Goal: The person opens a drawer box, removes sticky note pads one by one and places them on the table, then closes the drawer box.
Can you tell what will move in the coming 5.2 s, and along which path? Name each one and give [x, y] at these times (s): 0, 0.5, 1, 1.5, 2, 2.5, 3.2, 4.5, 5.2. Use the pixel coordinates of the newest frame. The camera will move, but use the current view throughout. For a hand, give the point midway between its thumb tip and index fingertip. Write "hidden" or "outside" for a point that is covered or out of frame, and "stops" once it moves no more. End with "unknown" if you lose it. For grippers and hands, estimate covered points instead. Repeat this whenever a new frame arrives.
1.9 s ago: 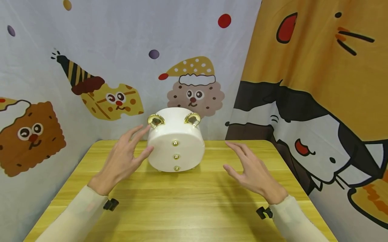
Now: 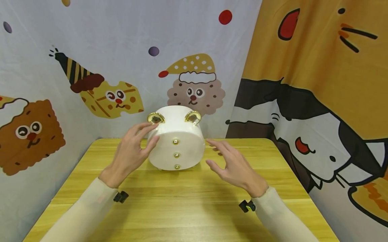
right hand: [207, 151] [201, 150] [196, 149] [191, 146] [185, 146] [182, 145] [177, 144] stops

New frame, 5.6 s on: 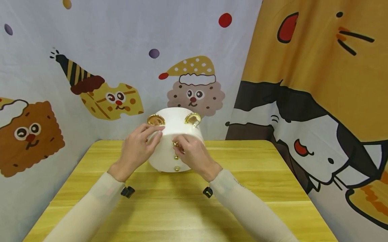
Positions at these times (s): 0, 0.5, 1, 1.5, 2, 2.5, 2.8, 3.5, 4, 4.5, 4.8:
right hand: [175, 146] [174, 146] [176, 147] [176, 148] [176, 148] [176, 149] [176, 148] [176, 151] [177, 154] stops

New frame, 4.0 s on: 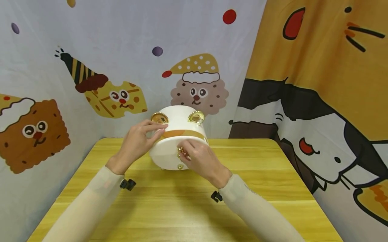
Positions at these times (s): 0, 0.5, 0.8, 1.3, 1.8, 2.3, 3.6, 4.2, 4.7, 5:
white drawer with gold knob: [178, 145] [178, 146] [179, 146] [178, 148] [179, 149] [178, 150] [178, 153] [178, 155] stops
right hand: [180, 152] [180, 153] [181, 154] [181, 156] [180, 157] [180, 158] [180, 163] [180, 165] stops

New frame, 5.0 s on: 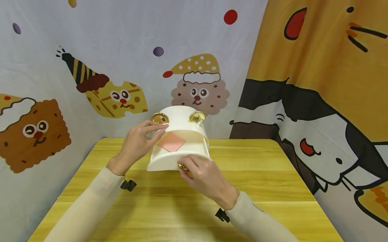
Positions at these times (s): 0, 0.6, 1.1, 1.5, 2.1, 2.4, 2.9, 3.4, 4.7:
white drawer with gold knob: [179, 157] [179, 160] [179, 161] [179, 163] [179, 165] stops
right hand: [180, 167] [180, 171] [179, 173] [180, 174] [180, 177] [181, 179] [181, 180] [180, 180] [187, 177]

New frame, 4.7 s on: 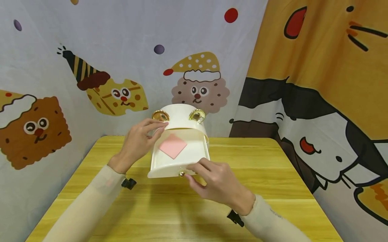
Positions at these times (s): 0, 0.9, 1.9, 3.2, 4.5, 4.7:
right hand: [188, 174] [194, 159] [192, 148] [183, 147] [174, 149] [173, 151]

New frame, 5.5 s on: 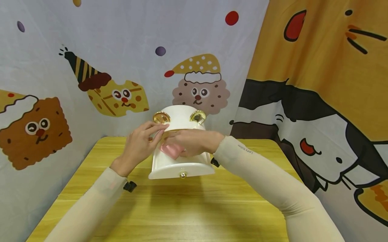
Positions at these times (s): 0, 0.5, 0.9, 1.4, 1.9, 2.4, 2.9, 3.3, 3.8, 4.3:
pink sticky note pad: [174, 148] [175, 148] [178, 150] [179, 150] [181, 150] [182, 150] [183, 147] [185, 146] [188, 144] [193, 142]
right hand: [171, 151] [172, 152] [175, 154] [177, 154] [177, 154] [177, 154] [180, 151] [183, 151] [187, 149] [193, 148]

